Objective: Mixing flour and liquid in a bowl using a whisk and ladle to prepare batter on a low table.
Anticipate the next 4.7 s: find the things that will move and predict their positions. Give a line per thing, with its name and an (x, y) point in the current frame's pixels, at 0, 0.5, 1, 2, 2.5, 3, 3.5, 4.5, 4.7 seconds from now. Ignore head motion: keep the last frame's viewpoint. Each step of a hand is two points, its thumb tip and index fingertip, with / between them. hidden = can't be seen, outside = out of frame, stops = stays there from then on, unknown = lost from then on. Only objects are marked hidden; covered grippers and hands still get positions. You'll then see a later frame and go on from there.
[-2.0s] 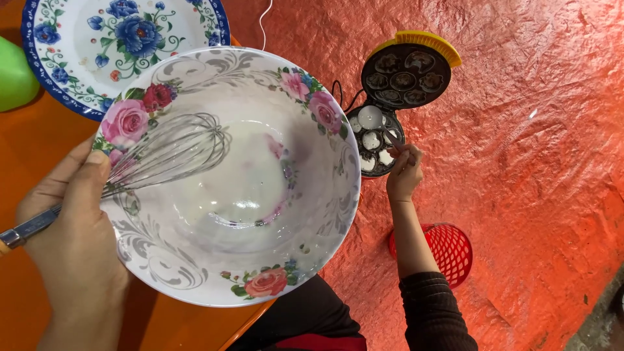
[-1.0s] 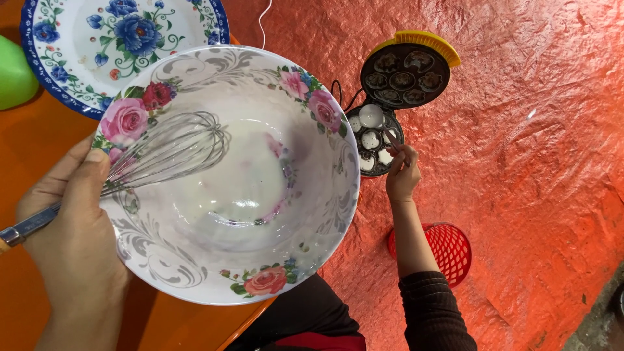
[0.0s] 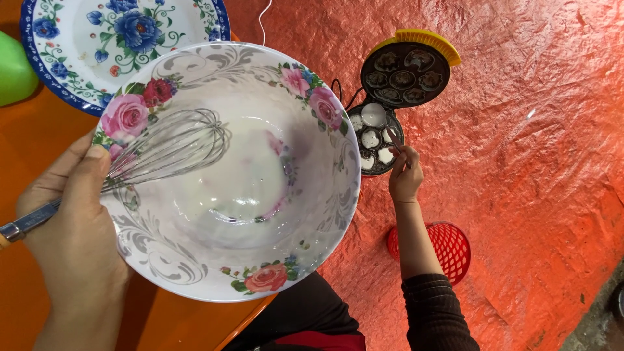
large floral mixing bowl: (226, 172) (226, 172) (226, 173) (227, 177) (223, 182) (211, 212) (200, 235) (197, 201) (195, 201)
wooden-handled whisk: (114, 179) (114, 179) (114, 181) (112, 182) (109, 185) (62, 217) (49, 241) (72, 218) (73, 219)
metal ladle: (390, 135) (391, 134) (401, 135) (398, 136) (408, 136) (461, 141) (339, 183) (185, 161) (185, 161)
yellow cake maker lid: (406, 72) (406, 72) (406, 72) (406, 72) (406, 72) (406, 72) (406, 72) (408, 76) (408, 86)
left hand: (103, 148)/(111, 121) (105, 148)/(107, 122) (104, 149)/(113, 124) (104, 149)/(110, 127) (103, 151)/(111, 129) (98, 162)/(106, 140) (75, 190)/(82, 166) (52, 193)/(58, 178) (51, 196)/(56, 178)
right hand: (404, 154)/(403, 148) (404, 155)/(402, 147) (425, 148)/(419, 147) (425, 152)/(421, 150) (438, 151)/(434, 148) outside (403, 180)/(394, 187) (459, 62)/(458, 57) (454, 88)/(455, 78)

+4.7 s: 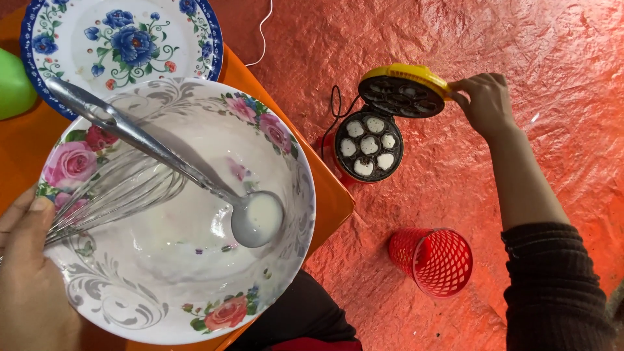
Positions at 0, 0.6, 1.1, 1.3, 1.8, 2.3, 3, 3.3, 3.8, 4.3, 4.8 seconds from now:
large floral mixing bowl: (176, 211) (179, 206) (205, 208) (212, 211) (56, 233) (17, 267) outside stops
wooden-handled whisk: (63, 227) (51, 234) outside outside outside outside outside outside hidden hidden outside
metal ladle: (175, 164) (175, 164) (175, 164) (175, 164) (175, 164) (175, 164) (175, 164) (175, 164) (175, 164) (12, 180) outside
yellow cake maker lid: (403, 92) (375, 143) (365, 126) stops
left hand: (41, 205)/(48, 187) (38, 207)/(37, 191) (4, 224)/(16, 201) outside/(11, 209) outside outside outside outside unknown
right hand: (449, 94)/(450, 84) (388, 186)/(386, 178) (388, 200)/(391, 197) (370, 232)/(351, 230) (286, 243)/(277, 235) (201, 253)/(199, 236) (182, 235)/(182, 227) outside outside outside outside

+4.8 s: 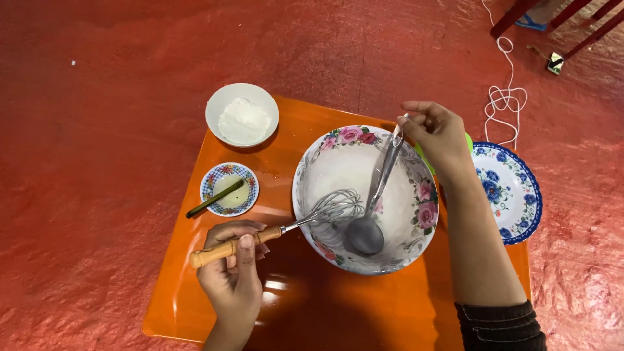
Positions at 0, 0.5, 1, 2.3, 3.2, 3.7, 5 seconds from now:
wooden-handled whisk: (283, 230) (294, 223) (289, 225) (278, 228) (310, 221) (322, 206) (322, 206)
metal ladle: (379, 188) (437, 241) (421, 233) (443, 212) (423, 214) stops
left hand: (245, 238)/(255, 233) (263, 232)/(266, 226) (245, 266)/(241, 251) (229, 248)/(232, 240) (306, 234)/(289, 212) (340, 226)/(329, 211) (206, 120)/(193, 103)
right hand: (400, 120)/(401, 108) (477, 244)/(460, 257) (469, 227)/(445, 246) (500, 204)/(484, 219) (532, 228)/(490, 220) (449, 168)/(487, 129) (493, 247)/(519, 218)

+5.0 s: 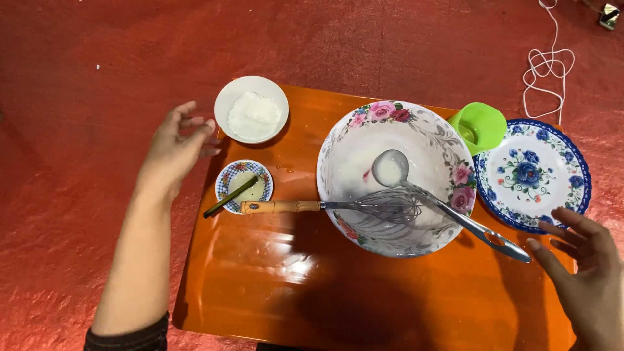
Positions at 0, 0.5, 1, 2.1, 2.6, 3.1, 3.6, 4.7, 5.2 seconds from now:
metal ladle: (447, 210) (449, 211) (456, 209) (492, 212) (580, 210) (455, 212) (512, 217) (494, 196) (522, 198)
small white bowl of flour: (252, 109) (252, 109) (243, 81) (405, 127) (393, 122) (346, 99) (330, 106) (317, 107) (320, 110)
left hand: (210, 122)/(196, 104) (231, 128)/(239, 117) (221, 113)/(234, 92) (372, 151)/(369, 113) (371, 135)/(356, 117) (321, 119)/(303, 106) (298, 126)/(288, 117) (286, 126)/(275, 117) (290, 129)/(279, 121)
right hand: (530, 245)/(562, 212) (492, 257)/(508, 223) (509, 241)/(498, 233) (581, 238)/(561, 242) outside (477, 280)/(484, 284) (546, 308)/(558, 281) (588, 213)/(575, 217) (605, 192)/(591, 200)

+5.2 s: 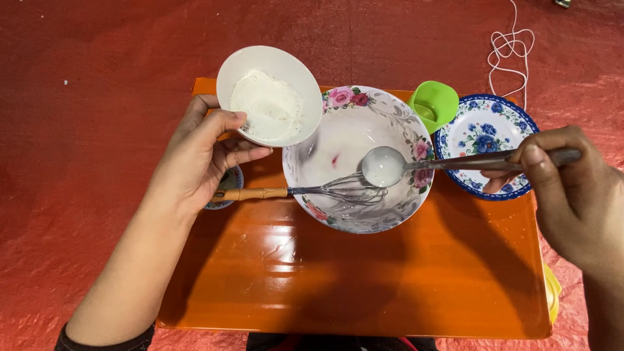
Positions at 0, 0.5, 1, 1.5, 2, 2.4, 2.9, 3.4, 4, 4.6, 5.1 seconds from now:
metal ladle: (463, 162) (487, 145) (490, 145) (456, 139) (407, 161) (432, 137) (484, 98) (413, 151) (419, 149) (380, 156) (361, 160)
small white bowl of flour: (269, 97) (274, 100) (288, 108) (315, 123) (328, 127) (322, 125) (252, 81) (215, 100) (234, 110) stops
left hand: (241, 118)/(231, 112) (245, 121)/(236, 114) (259, 126)/(251, 117) (293, 139)/(283, 126) (306, 137)/(293, 126) (298, 134)/(284, 124) (221, 102)/(213, 95) (194, 122)/(202, 106) (204, 117)/(201, 107) (352, 185)/(351, 157) (362, 164)/(370, 159)
right hand: (530, 146)/(521, 156) (614, 117)/(590, 138) (613, 128)/(592, 141) (618, 172)/(569, 170) (489, 212)/(483, 198) (537, 118)/(524, 127) (620, 100)/(586, 108) (471, 183)/(470, 174) (487, 138)/(474, 146) (415, 166)/(409, 169) (407, 185)/(421, 164)

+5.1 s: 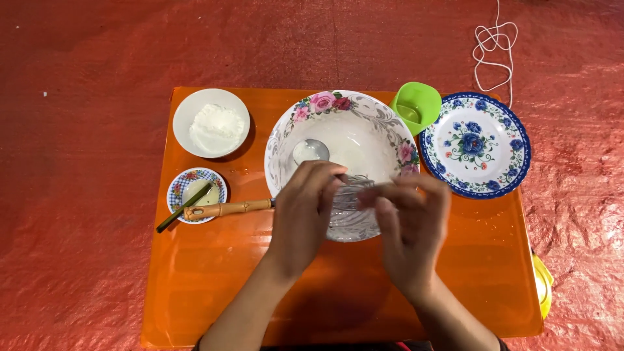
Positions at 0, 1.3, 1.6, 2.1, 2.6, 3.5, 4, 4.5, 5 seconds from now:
wooden-handled whisk: (271, 203) (416, 207) (420, 207) (423, 205) (434, 205) (429, 196) (380, 194) stops
metal ladle: (336, 174) (268, 171) (272, 191) (300, 190) (323, 175) (283, 174) (272, 172) (264, 173) (273, 186)
left hand: (337, 178)/(345, 172) (257, 175)/(261, 171) (268, 193)/(265, 188) (288, 214)/(308, 211) (310, 198)/(329, 204) (272, 177)/(275, 181) (252, 173)/(263, 180) (238, 172)/(255, 186) (256, 192)/(269, 205)
right hand: (381, 199)/(395, 176) (435, 223)/(443, 215) (451, 214)/(447, 220) (450, 220)/(447, 217) (462, 220)/(455, 219) (466, 209)/(454, 211) (429, 226)/(436, 191) (404, 135)/(440, 80) (397, 125)/(435, 86)

